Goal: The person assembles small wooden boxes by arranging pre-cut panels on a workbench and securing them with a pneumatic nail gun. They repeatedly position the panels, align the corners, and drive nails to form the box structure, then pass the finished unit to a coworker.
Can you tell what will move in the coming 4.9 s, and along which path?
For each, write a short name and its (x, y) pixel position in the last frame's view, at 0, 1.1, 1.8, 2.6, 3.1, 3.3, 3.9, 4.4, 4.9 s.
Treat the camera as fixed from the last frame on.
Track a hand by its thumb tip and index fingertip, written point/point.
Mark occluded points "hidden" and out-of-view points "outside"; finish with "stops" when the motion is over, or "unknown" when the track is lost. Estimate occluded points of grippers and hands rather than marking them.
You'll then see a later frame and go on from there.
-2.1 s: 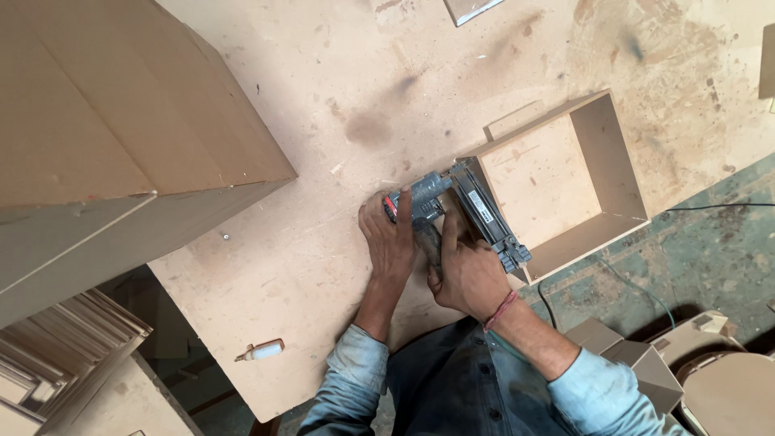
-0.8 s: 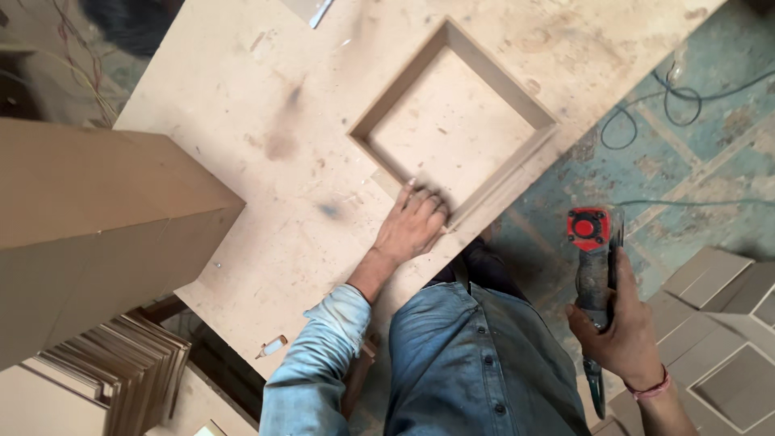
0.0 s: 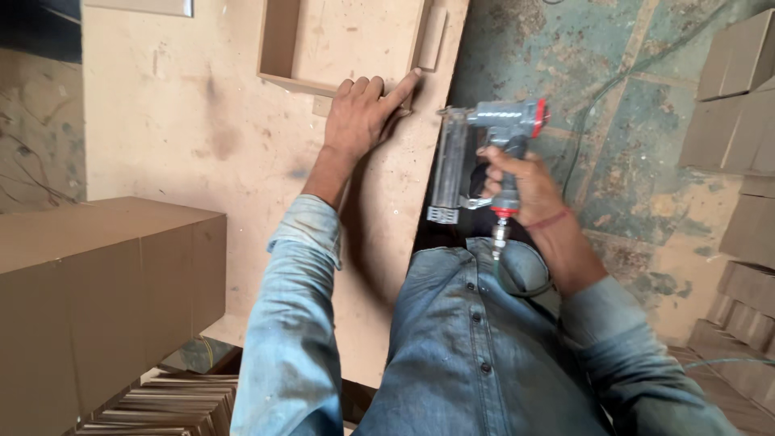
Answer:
gray and red pneumatic nail gun: (484, 151) (459, 148) (463, 143) (454, 142) (453, 146) (450, 144) (352, 141) (353, 99) (341, 101)
left hand: (405, 106)/(416, 69) (405, 111)/(414, 75) (410, 109)/(417, 72) (392, 99)/(403, 72) (391, 101)/(408, 75) (384, 97)/(402, 70) (327, 141)/(302, 127) (329, 82)/(316, 71) (317, 83)/(307, 74)
right hand: (493, 151)/(483, 153) (459, 159)/(454, 151) (464, 157)/(459, 147) (454, 159)/(449, 147) (450, 165)/(448, 153) (449, 162)/(446, 148) (333, 189)/(345, 135) (325, 142)/(349, 96) (311, 146)/(337, 101)

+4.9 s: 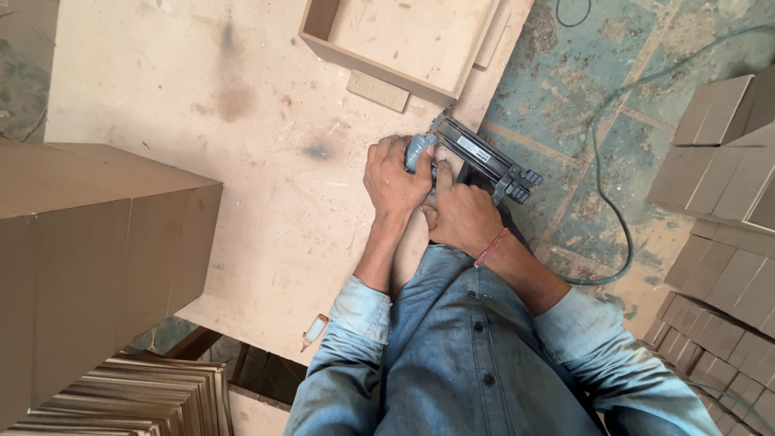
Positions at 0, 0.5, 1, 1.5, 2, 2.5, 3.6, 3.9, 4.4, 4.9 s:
gray and red pneumatic nail gun: (454, 162) (449, 153) (442, 154) (435, 155) (443, 144) (628, 157) hidden outside hidden hidden
four-sided wooden box frame: (406, 18) (406, 18) (406, 18) (406, 18) (406, 18) (406, 18) (406, 18) (406, 18) (461, 165) (434, 131)
left hand: (429, 150)/(413, 143) (422, 146)/(403, 136) (419, 150)/(400, 142) (413, 154)/(396, 148) (419, 146)/(400, 140) (428, 179)/(359, 153) (500, 348)/(506, 339) (504, 368)/(509, 363) (413, 328)/(330, 316) (386, 298)/(306, 287)
right hand: (426, 213)/(446, 163) (423, 211)/(441, 159) (422, 213)/(439, 162) (421, 216)/(434, 166) (431, 208)/(444, 155) (594, 218)/(632, 125) outside outside outside (499, 346)/(505, 345)

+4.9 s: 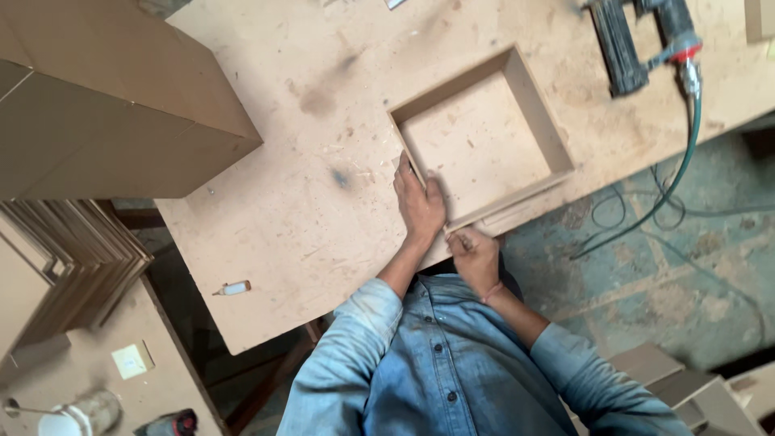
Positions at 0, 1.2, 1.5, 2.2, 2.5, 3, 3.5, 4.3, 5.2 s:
four-sided wooden box frame: (481, 137) (467, 109) (466, 107) (458, 103) (459, 100) (457, 103) (462, 105) (479, 113) (421, 84)
left hand: (430, 174)/(403, 152) (447, 160)/(447, 159) (446, 158)/(446, 158) (446, 156)/(446, 156) (446, 153)/(446, 152) (449, 153)/(449, 152) (454, 157)/(454, 154) (476, 156)/(449, 131) (323, 327)/(235, 264)
right hand: (448, 234)/(449, 238) (444, 214)/(446, 212) (441, 212)/(444, 215) (448, 204)/(448, 203) (444, 202)/(445, 203) (442, 222)/(447, 215) (457, 204)/(454, 202) (445, 245)/(448, 222) (500, 128)/(458, 93)

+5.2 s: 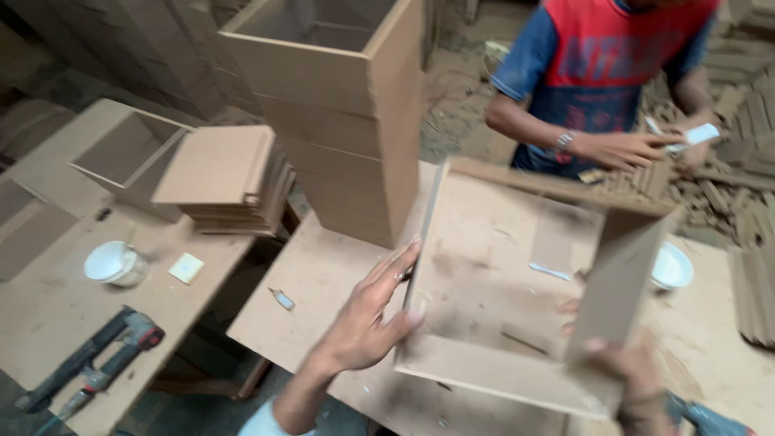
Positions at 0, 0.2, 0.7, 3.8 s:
four-sided wooden box frame: (533, 285) (428, 66) outside hidden
left hand: (422, 312)/(414, 242) (323, 202)/(231, 87) outside (466, 385)/(464, 368)
right hand: (585, 337)/(571, 299) (543, 98)/(520, 88) outside (750, 294)/outside

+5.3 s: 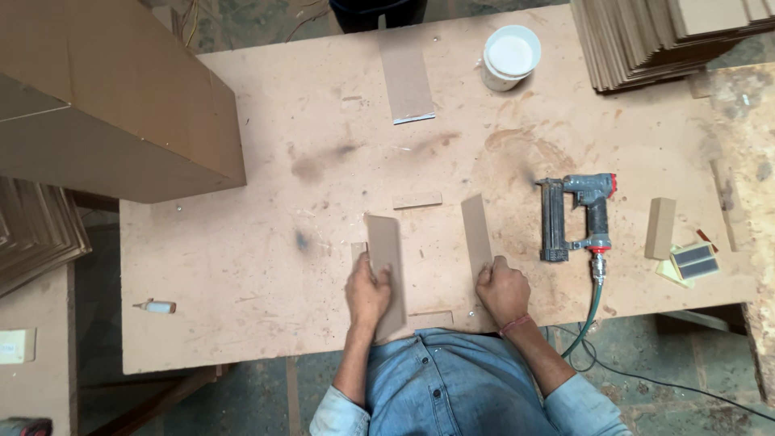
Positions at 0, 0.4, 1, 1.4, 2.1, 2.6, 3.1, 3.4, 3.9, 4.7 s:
plain wooden side panel: (385, 272) (377, 267) (382, 262) (367, 261) (365, 278) stops
wooden panel with glued ends: (407, 75) (407, 75) (405, 95) (409, 133) (417, 211) stops
left hand: (385, 272)/(375, 258) (379, 272)/(365, 251) (388, 279)/(373, 254) (376, 267)/(363, 247) (364, 244)/(353, 219) (365, 244)/(356, 211) (364, 237)/(357, 208) (363, 239)/(360, 210) stops
right hand: (487, 264)/(495, 268) (475, 181)/(494, 157) (390, 113)/(424, 67) unknown

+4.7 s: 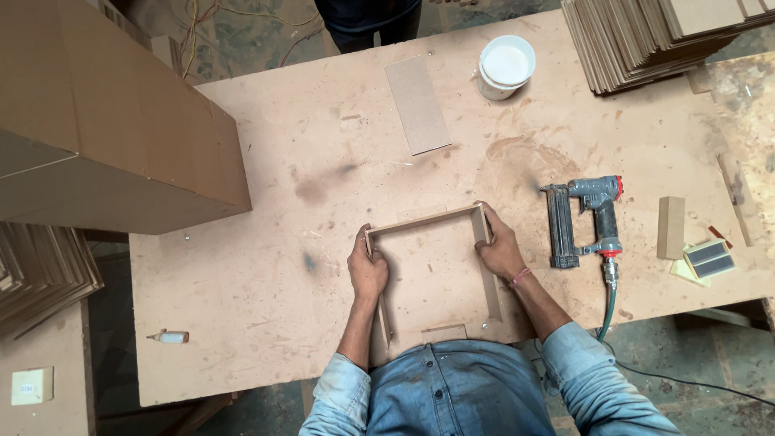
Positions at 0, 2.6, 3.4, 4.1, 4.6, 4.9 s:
plain wooden side panel: (379, 286) hidden (451, 164) (451, 164) (446, 161) (444, 164)
plain wooden side panel: (488, 263) hidden (546, 127) stops
wooden panel with glued ends: (418, 105) hidden (526, 240) (482, 242) (478, 237) (474, 237)
left hand: (373, 256)/(367, 225) (388, 263)/(383, 252) (417, 215)/(423, 186) (437, 251)/(455, 222) (431, 243)/(434, 225) (428, 246)/(429, 229)

